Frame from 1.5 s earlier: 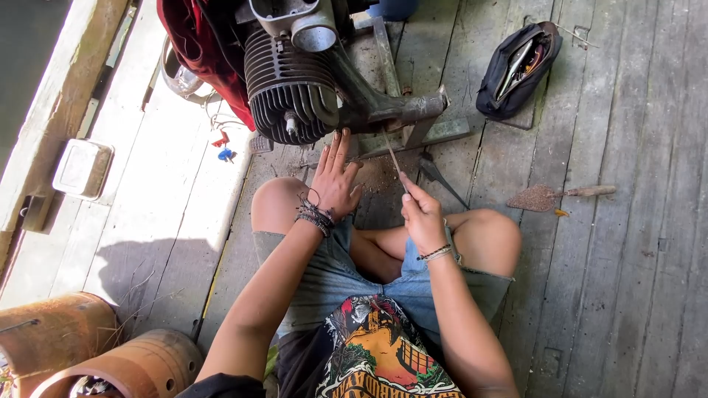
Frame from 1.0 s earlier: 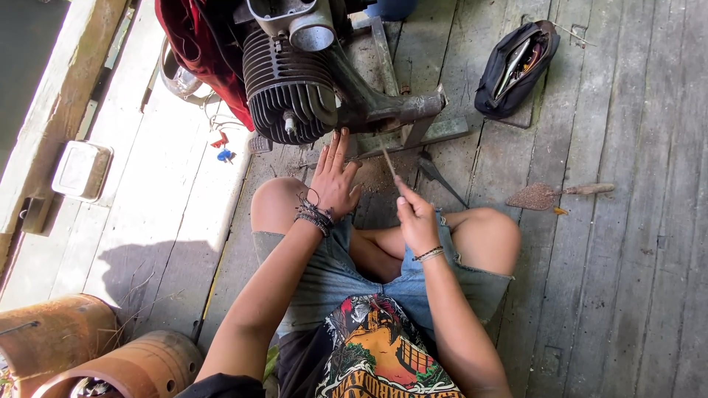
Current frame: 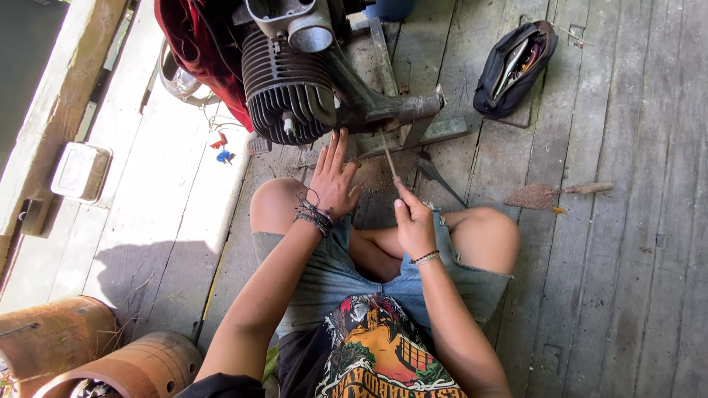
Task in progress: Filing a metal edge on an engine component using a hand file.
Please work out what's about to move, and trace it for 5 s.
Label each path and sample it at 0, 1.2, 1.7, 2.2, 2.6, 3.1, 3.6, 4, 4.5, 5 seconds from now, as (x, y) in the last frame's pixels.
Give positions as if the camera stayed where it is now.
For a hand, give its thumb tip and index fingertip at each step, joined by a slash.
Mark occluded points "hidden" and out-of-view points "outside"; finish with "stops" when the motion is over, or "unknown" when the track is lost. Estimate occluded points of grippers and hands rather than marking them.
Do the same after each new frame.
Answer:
metal hand file with dark handle: (394, 172) (385, 162) (388, 164) (391, 165) (391, 168) (386, 162) (396, 159) (396, 164) (396, 161) (385, 151)
right hand: (401, 207)/(396, 185) (395, 189)/(388, 168) (399, 196)/(392, 175) (403, 197)/(396, 175) (401, 201)/(394, 177) (398, 188)/(391, 165) (414, 179)/(405, 158) (414, 187)/(405, 165) (414, 181)/(405, 160) (398, 173)/(390, 152)

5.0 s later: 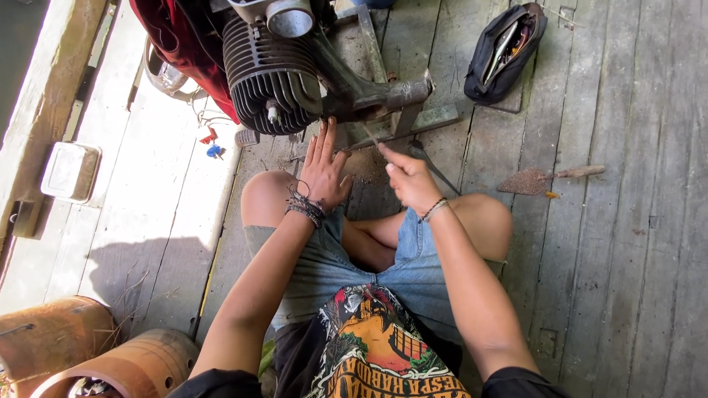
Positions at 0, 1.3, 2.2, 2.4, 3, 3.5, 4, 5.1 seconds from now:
metal hand file with dark handle: (377, 144) (385, 151) (383, 148) (381, 150) (383, 155) (384, 157) (380, 153) (376, 142)
right hand: (390, 166)/(382, 145) (402, 177)/(393, 156) (398, 172)/(389, 154) (397, 173)/(390, 152) (399, 182)/(390, 162) (401, 189)/(393, 167) (397, 177)/(388, 154) (392, 170)/(382, 149)

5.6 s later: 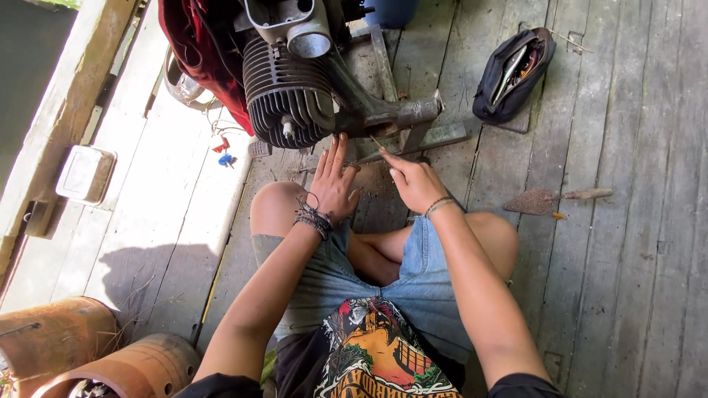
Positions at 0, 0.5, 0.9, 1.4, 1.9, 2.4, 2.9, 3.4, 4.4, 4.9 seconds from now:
metal hand file with dark handle: (382, 148) (379, 163) (387, 175) (393, 178) (396, 175) (387, 175) (387, 173) (385, 170) (394, 176) (413, 168)
right hand: (396, 173)/(384, 154) (385, 193)/(382, 170) (389, 208)/(387, 184) (400, 213)/(397, 191) (403, 202)/(404, 179) (394, 202)/(391, 180) (393, 198)/(392, 177) (390, 200)/(388, 180) (401, 210)/(399, 186) (427, 198)/(418, 177)

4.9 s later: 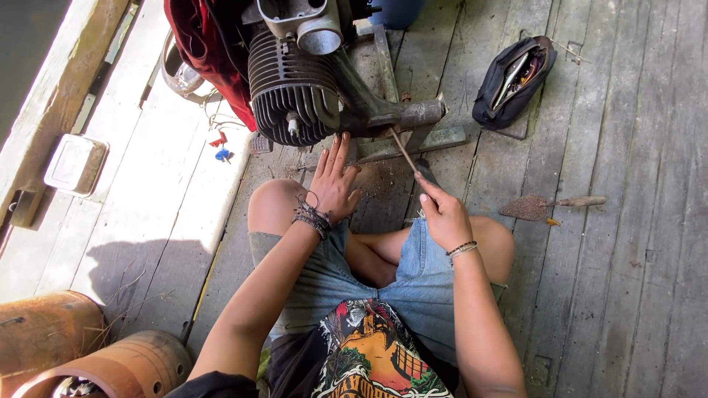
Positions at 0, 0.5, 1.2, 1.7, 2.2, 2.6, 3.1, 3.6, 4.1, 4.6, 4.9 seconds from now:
metal hand file with dark handle: (413, 167) (407, 164) (396, 155) (399, 160) (404, 164) (408, 169) (404, 176) (405, 176) (407, 176) (405, 174) (405, 169)
right hand: (426, 198)/(417, 177) (422, 197)/(412, 177) (415, 181)/(402, 163) (418, 191)/(408, 175) (424, 195)/(412, 176) (427, 201)/(418, 180) (417, 208)/(409, 186) (413, 212)/(409, 188) (413, 213)/(413, 189) (409, 205)/(406, 180) (412, 201)/(407, 175)

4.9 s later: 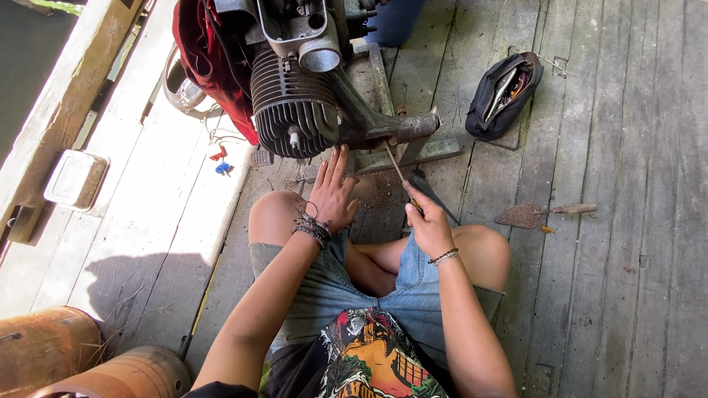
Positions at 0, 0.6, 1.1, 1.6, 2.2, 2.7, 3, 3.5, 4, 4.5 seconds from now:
metal hand file with dark handle: (402, 177) (403, 167) (418, 170) (409, 167) (409, 168) (407, 163) (394, 159) (396, 163) (400, 169) (405, 167)
right hand: (409, 208)/(404, 183) (414, 191)/(404, 170) (443, 187)/(430, 171) (432, 189)/(420, 172) (432, 193)/(420, 174) (425, 186)/(413, 167) (410, 183)/(398, 166) (415, 189)/(402, 172) (421, 200)/(407, 181) (427, 192)/(415, 173)

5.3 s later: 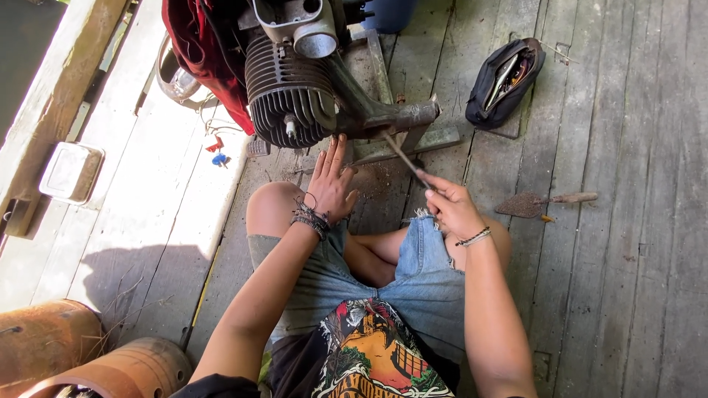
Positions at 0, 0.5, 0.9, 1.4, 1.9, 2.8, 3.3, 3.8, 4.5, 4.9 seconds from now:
metal hand file with dark handle: (412, 166) (399, 156) (405, 160) (410, 160) (410, 153) (417, 156) (416, 162) (411, 159) (407, 174) (407, 178)
right hand: (428, 192)/(420, 172) (409, 177)/(401, 158) (426, 184)/(417, 169) (431, 180)/(423, 166) (425, 169)/(417, 156) (438, 177)/(430, 165) (436, 182)/(429, 170) (427, 178)/(418, 166) (424, 194)/(415, 180) (420, 198)/(412, 182)

